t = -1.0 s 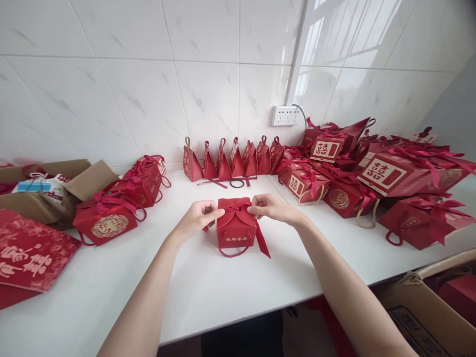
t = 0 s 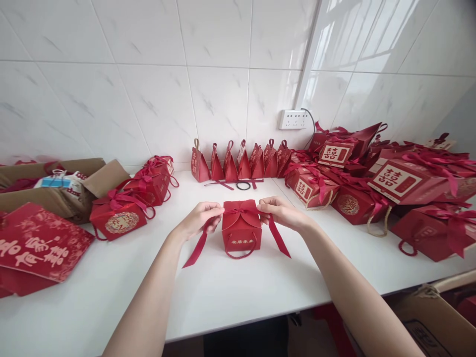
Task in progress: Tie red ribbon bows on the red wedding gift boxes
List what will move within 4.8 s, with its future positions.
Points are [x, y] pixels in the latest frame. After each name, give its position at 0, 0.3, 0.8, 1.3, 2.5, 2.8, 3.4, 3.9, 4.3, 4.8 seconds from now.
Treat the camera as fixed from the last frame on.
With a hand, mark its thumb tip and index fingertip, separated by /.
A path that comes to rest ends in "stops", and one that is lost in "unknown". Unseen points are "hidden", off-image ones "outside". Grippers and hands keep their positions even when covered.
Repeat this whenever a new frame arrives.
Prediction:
red square gift box with cord handles: [241, 226] [241, 226] [240, 229] [241, 231] [255, 236] stops
left hand: [227, 210]/[217, 219] [228, 207]/[218, 219] [227, 214]/[217, 224] [227, 215]/[217, 225] [230, 210]/[231, 211] [225, 207]/[227, 209] [239, 225]/[230, 232] [239, 224]/[231, 228] stops
right hand: [256, 206]/[267, 216] [256, 206]/[269, 216] [259, 212]/[272, 218] [261, 215]/[267, 222] [251, 208]/[248, 212] [251, 208]/[255, 202] [248, 211]/[250, 209] stops

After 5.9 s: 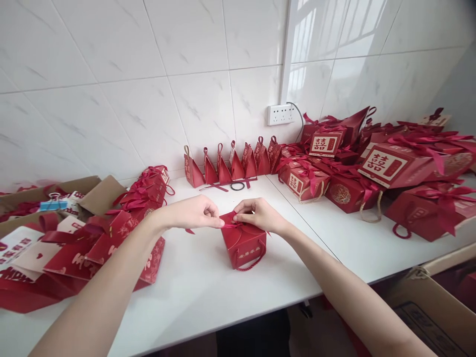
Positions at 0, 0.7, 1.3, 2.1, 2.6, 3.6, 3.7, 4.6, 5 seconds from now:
red square gift box with cord handles: [244, 241] [243, 241] [245, 243] [247, 246] [242, 243] [236, 235] [236, 235] [231, 219] [229, 219]
red satin ribbon: [234, 221] [234, 217] [236, 217] [239, 220] [234, 218] [231, 219] [232, 220] [227, 206] [226, 206]
left hand: [227, 225]/[214, 230] [237, 209]/[231, 210] [236, 219]/[236, 227] [236, 213]/[240, 226] [231, 211]/[232, 226] [220, 222]/[212, 230] [220, 224]/[213, 231] [217, 207]/[214, 219] [213, 206]/[210, 218]
right hand: [233, 218]/[234, 218] [234, 217]/[233, 222] [238, 217]/[239, 221] [238, 213]/[241, 212] [236, 222]/[237, 221] [246, 210]/[246, 217] [245, 209]/[248, 215] [237, 201]/[243, 208] [242, 201]/[244, 206]

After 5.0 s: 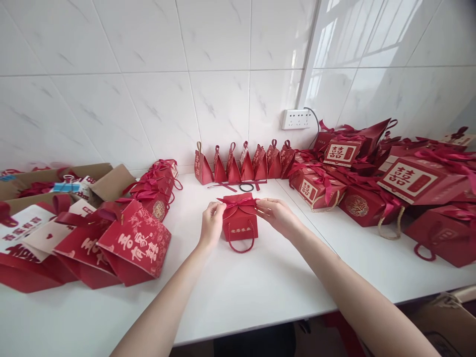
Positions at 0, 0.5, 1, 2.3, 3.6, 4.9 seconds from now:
red square gift box with cord handles: [240, 219] [243, 244] [246, 246] [240, 218] [239, 212] [239, 209]
red satin ribbon: [238, 205] [240, 225] [246, 222] [238, 202] [241, 209] [238, 207]
left hand: [224, 204]/[220, 216] [231, 201]/[231, 206] [245, 212]/[239, 219] [229, 209]/[228, 199] [231, 205]/[224, 211] [224, 206]/[222, 215]

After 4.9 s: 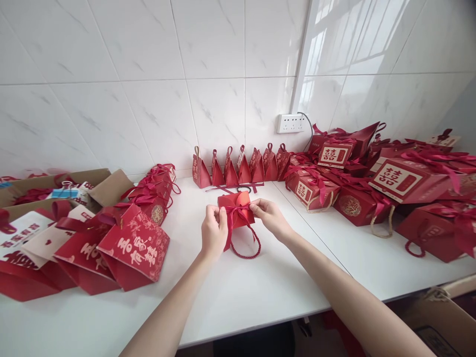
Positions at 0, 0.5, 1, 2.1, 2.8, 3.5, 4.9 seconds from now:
left hand: [222, 209]/[220, 217] [223, 209]/[220, 218] [231, 209]/[224, 217] [229, 207]/[222, 204] [234, 209]/[226, 197] [240, 212]/[221, 200] [239, 211]/[219, 199]
right hand: [248, 202]/[249, 211] [252, 199]/[254, 208] [247, 204]/[252, 210] [251, 203]/[257, 207] [248, 232]/[248, 189] [247, 209]/[253, 208] [247, 205]/[253, 208]

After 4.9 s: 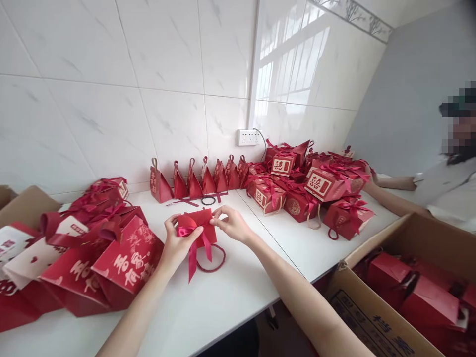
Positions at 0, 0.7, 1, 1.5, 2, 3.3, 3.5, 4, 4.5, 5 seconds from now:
red satin ribbon: [193, 233] [191, 233] [195, 234] [194, 234] [195, 234] [193, 234] [194, 232] [195, 232] [195, 232] [206, 228]
right hand: [208, 220]/[215, 221] [208, 222]/[213, 221] [203, 253]/[207, 207] [204, 252]/[205, 207] [207, 230]/[211, 217] [209, 248]/[205, 209] [210, 247]/[205, 208] [209, 247]/[205, 207] [208, 248]/[205, 207] [218, 249]/[218, 207]

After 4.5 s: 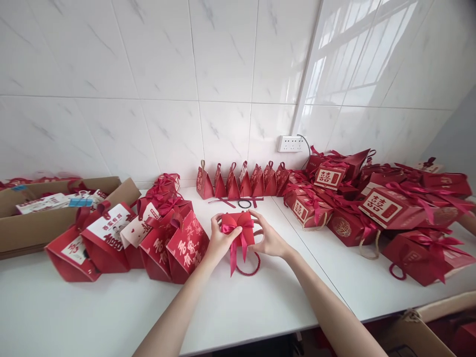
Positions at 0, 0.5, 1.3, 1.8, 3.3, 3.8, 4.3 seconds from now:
red square gift box with cord handles: [238, 229] [247, 232] outside hidden hidden hidden hidden
red satin ribbon: [237, 231] [247, 230] outside hidden hidden hidden hidden
left hand: [240, 225]/[225, 215] [220, 218]/[229, 214] [256, 243]/[254, 234] outside outside unknown
right hand: [248, 248]/[247, 210] [257, 252]/[260, 212] outside unknown

